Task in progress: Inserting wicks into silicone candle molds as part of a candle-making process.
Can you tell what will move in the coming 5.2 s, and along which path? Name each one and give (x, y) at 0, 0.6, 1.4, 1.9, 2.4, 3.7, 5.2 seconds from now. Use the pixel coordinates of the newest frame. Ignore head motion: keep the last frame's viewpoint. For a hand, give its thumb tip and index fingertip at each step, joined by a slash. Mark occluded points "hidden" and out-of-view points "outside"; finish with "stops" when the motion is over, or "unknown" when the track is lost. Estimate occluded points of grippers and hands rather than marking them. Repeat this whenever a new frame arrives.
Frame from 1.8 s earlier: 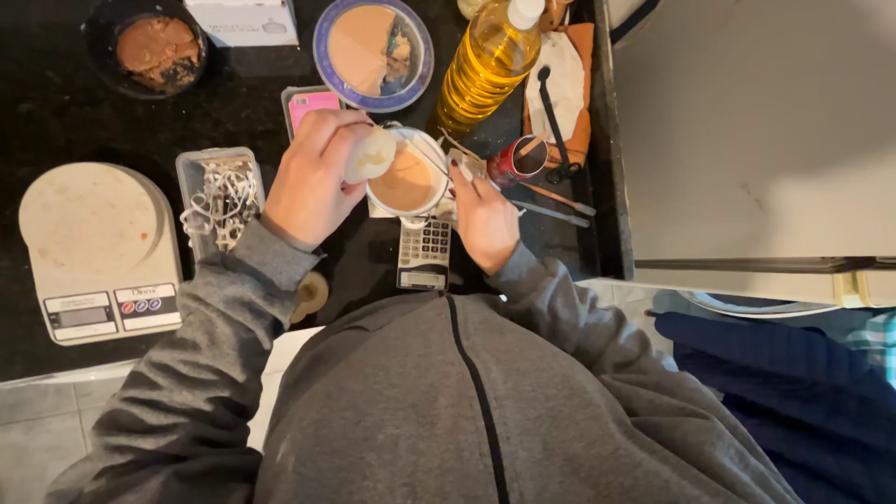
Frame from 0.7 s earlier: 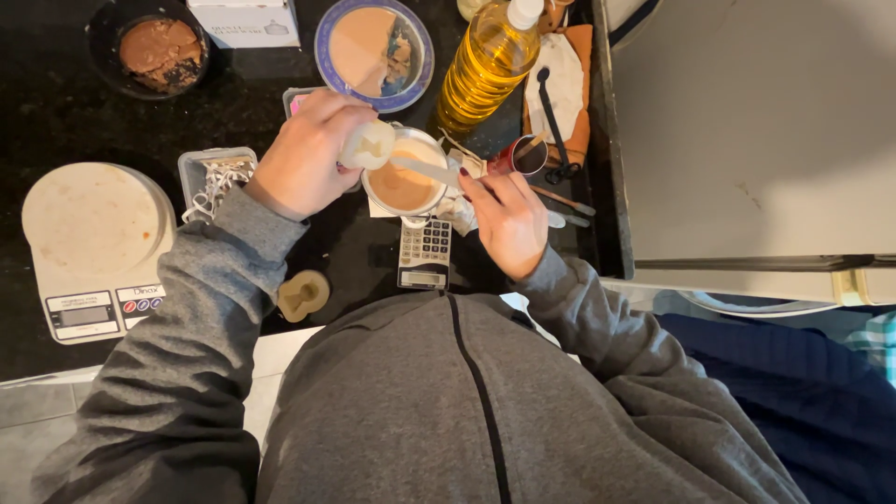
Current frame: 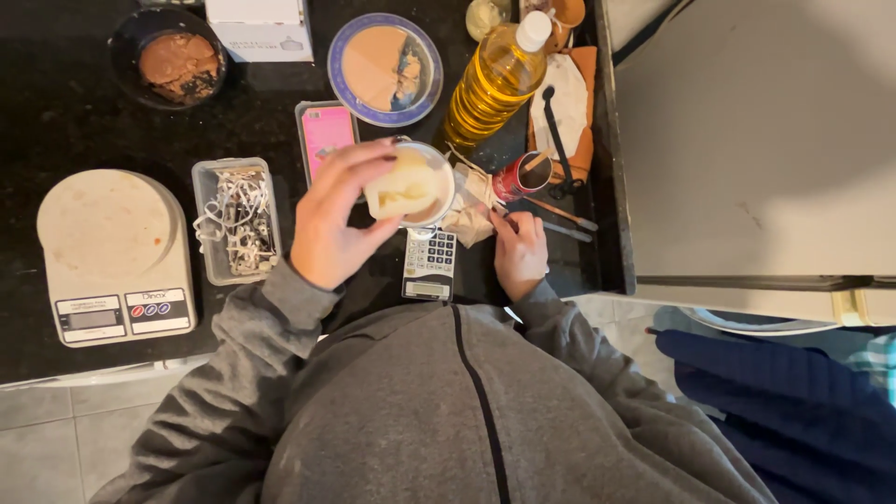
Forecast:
cream silicone candle mold: (400, 186) (417, 193) (447, 206) (425, 191) (419, 195) hidden hidden
cream silicone candle mold: (304, 299) (304, 299) (304, 299) (304, 299) (304, 299) (304, 299) (281, 301)
table knife: (490, 206) hidden hidden hidden hidden (488, 233) (488, 233)
left hand: (400, 213)/(391, 162) (423, 224)/(390, 146) (428, 249)/(419, 203) (409, 210)/(373, 147) (412, 209)/(407, 180) (397, 285)/(373, 268) (278, 331)/(250, 298)
right hand: (500, 232)/(492, 212) (446, 183)/(435, 155) (490, 171)/(473, 154) (449, 170)/(450, 150) (440, 199)/(425, 172) (423, 319)/(406, 300) (325, 258)/(327, 254)

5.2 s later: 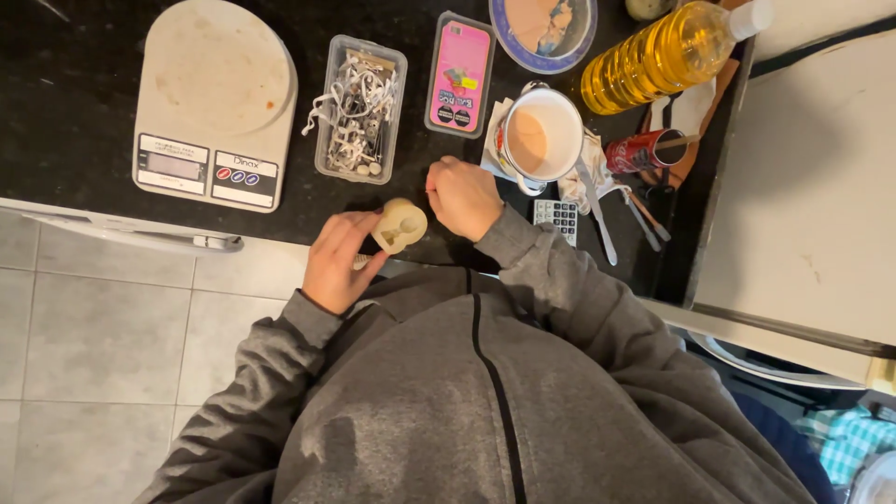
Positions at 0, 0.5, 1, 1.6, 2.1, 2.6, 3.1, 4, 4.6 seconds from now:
cream silicone candle mold: hidden (480, 218) (480, 218) (480, 218) (480, 218) (446, 180) (462, 197) stops
cream silicone candle mold: (399, 225) (410, 218) (456, 208) (538, 106) (535, 138) (482, 221) (498, 231) stops
white wick string: (330, 106) (330, 106) (330, 106) (330, 106) (330, 106) (330, 106) (330, 106) (380, 110) (412, 104)
left hand: (384, 254)/(377, 215) (404, 245)/(388, 216) (455, 243)/(434, 205) (549, 104)/(538, 80) (553, 158)/(545, 126) (454, 241)/(459, 204) (350, 210)/(339, 216) (324, 151)/(326, 143) (383, 78)/(385, 69)
right hand: (432, 193)/(435, 189) (511, 163)/(517, 151) (519, 207)/(529, 171) (560, 103)/(584, 97) (578, 154)/(585, 123) (504, 214)/(496, 182) (393, 88)/(388, 92) (431, 101)/(429, 93) (457, 113)/(450, 107)

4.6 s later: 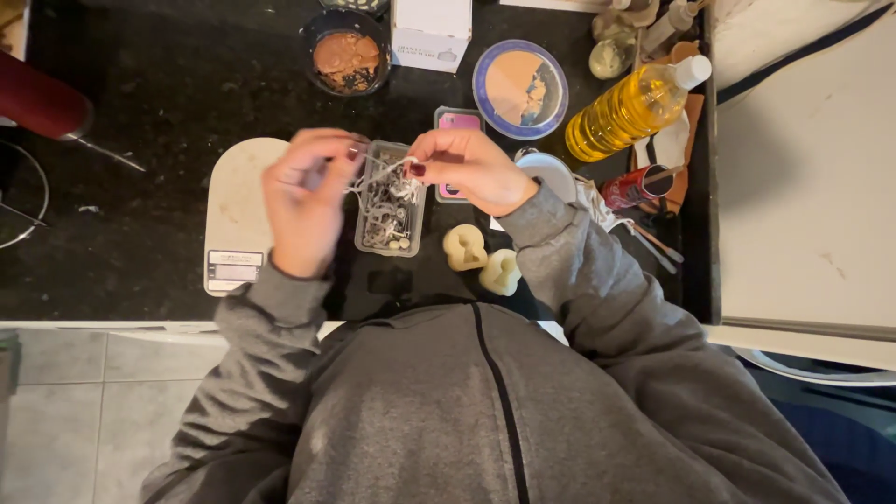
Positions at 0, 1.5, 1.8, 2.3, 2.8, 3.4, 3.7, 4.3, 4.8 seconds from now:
white wick string: (382, 171) (432, 227) (434, 227) (458, 242) (443, 219) (434, 231) stops
metal needle: hidden (393, 206) (416, 238) (416, 221) (422, 223) (426, 226) hidden hidden hidden
left hand: (354, 154)/(354, 148) (391, 217)/(398, 206) (403, 227)/(413, 212) (402, 229)/(397, 221) (420, 235)/(415, 224) stops
right hand: (421, 173)/(415, 170) (465, 200)/(459, 188) (452, 212)/(445, 202) (480, 199)/(469, 200) (452, 224)/(454, 212) (436, 236)/(441, 227) stops

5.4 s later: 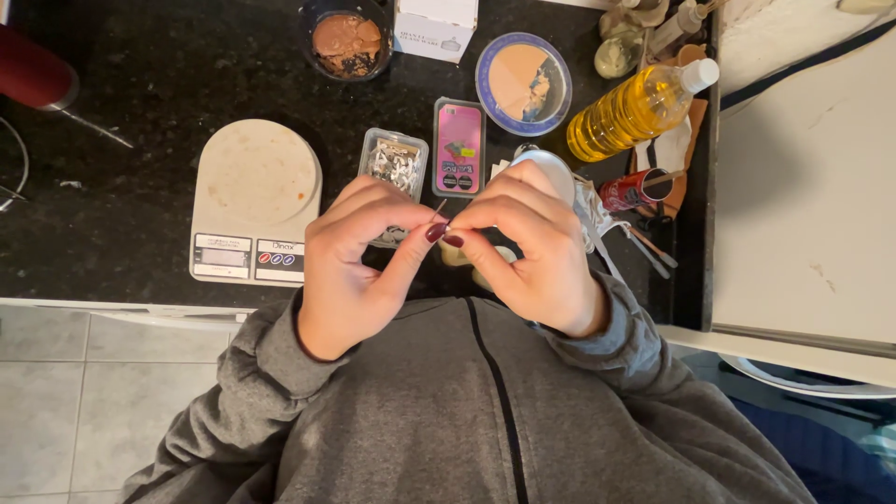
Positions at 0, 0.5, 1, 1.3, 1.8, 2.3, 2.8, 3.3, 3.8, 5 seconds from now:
white wick string: (449, 228) (443, 218) (453, 215) (442, 220) (443, 218) (444, 219) (443, 218) (452, 214) stops
left hand: (435, 226)/(432, 221) (425, 217)/(424, 213) (429, 216)/(425, 205) (431, 218)/(430, 207) (430, 214)/(428, 199) (427, 215)/(428, 200) (422, 222)/(425, 201) (424, 226)/(431, 203) (435, 232)/(435, 210) (436, 209)/(436, 195)
right hand: (456, 233)/(462, 226) (447, 231)/(452, 221) (453, 226)/(452, 213) (449, 221)/(458, 206) (449, 224)/(460, 215) (450, 225)/(462, 215) (454, 225)/(463, 215) (454, 218)/(461, 200) (456, 213)/(459, 206) (454, 226)/(455, 213)

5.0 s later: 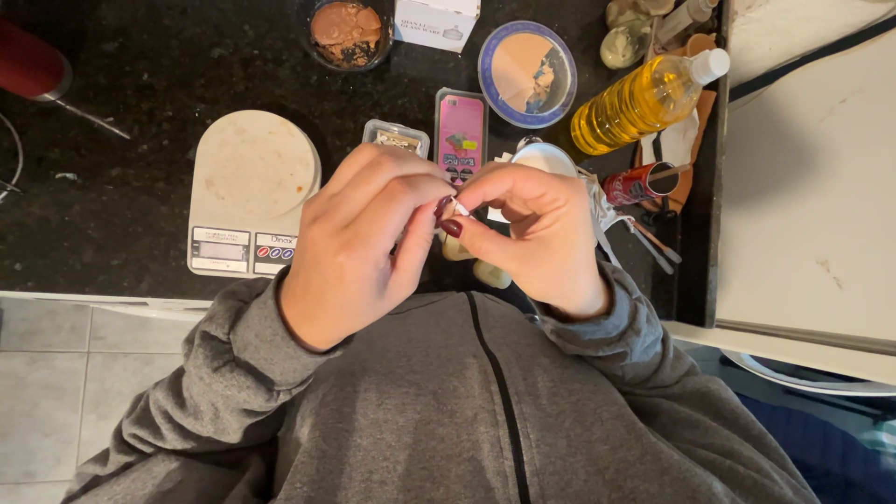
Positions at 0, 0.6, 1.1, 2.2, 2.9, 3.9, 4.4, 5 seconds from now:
cream silicone candle mold: (456, 245) (456, 245) (456, 245) (456, 245) (472, 238) (405, 195) (405, 198) (404, 211)
white wick string: (461, 207) (463, 209) (452, 202) (447, 197) (460, 373) (445, 259) (438, 266) (469, 282)
metal needle: hidden hidden (485, 211) (508, 147) (455, 305) (478, 247) (446, 243) (457, 253)
left hand: (438, 201)/(439, 187) (440, 212)/(450, 198) (419, 195)/(425, 178) (421, 190)/(419, 179) (452, 260)/(473, 201) (390, 233)/(401, 154) (409, 252)/(385, 147) (436, 274)/(377, 154)
right hand: (457, 220)/(458, 205) (463, 219)/(507, 178) (471, 218)/(516, 181) (483, 175)/(468, 184) (482, 340)/(474, 347) (505, 255)/(494, 252) (472, 263)/(466, 256) (474, 258)/(470, 252)

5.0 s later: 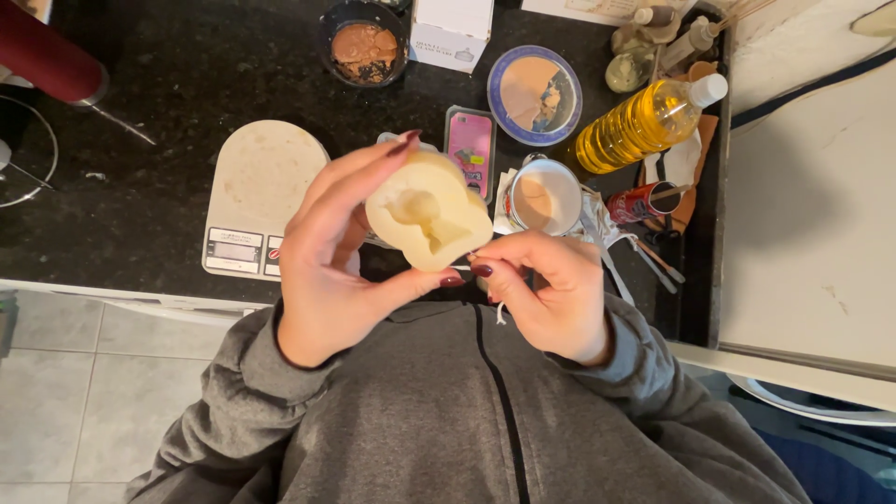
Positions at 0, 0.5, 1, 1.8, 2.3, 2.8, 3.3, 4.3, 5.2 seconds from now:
cream silicone candle mold: (428, 209) (433, 214) (448, 210) (441, 199) (441, 175) (435, 183) (437, 184) (451, 195) (433, 192)
white wick string: (483, 284) (479, 289) (479, 282) (415, 254) (430, 246) (424, 248) (432, 245) (486, 189) (448, 250)
metal needle: (472, 256) (466, 241) (461, 226) (453, 211) hidden hidden hidden (520, 132) (480, 218)
left hand: (453, 273)/(403, 156) (458, 268)/(401, 169) (456, 262)/(416, 171) (425, 221)/(402, 160) (457, 203)/(416, 125) (442, 199)/(445, 137) (440, 192)/(442, 133) (466, 220)/(458, 136) (410, 172)/(416, 129)
right hand: (489, 261)/(484, 255) (493, 260)/(486, 254) (487, 260)/(484, 253) (510, 236)/(522, 205) (469, 203)/(467, 190) (461, 205)/(465, 204) (468, 205)/(478, 195) (513, 154)/(511, 153) (478, 236)/(478, 224)

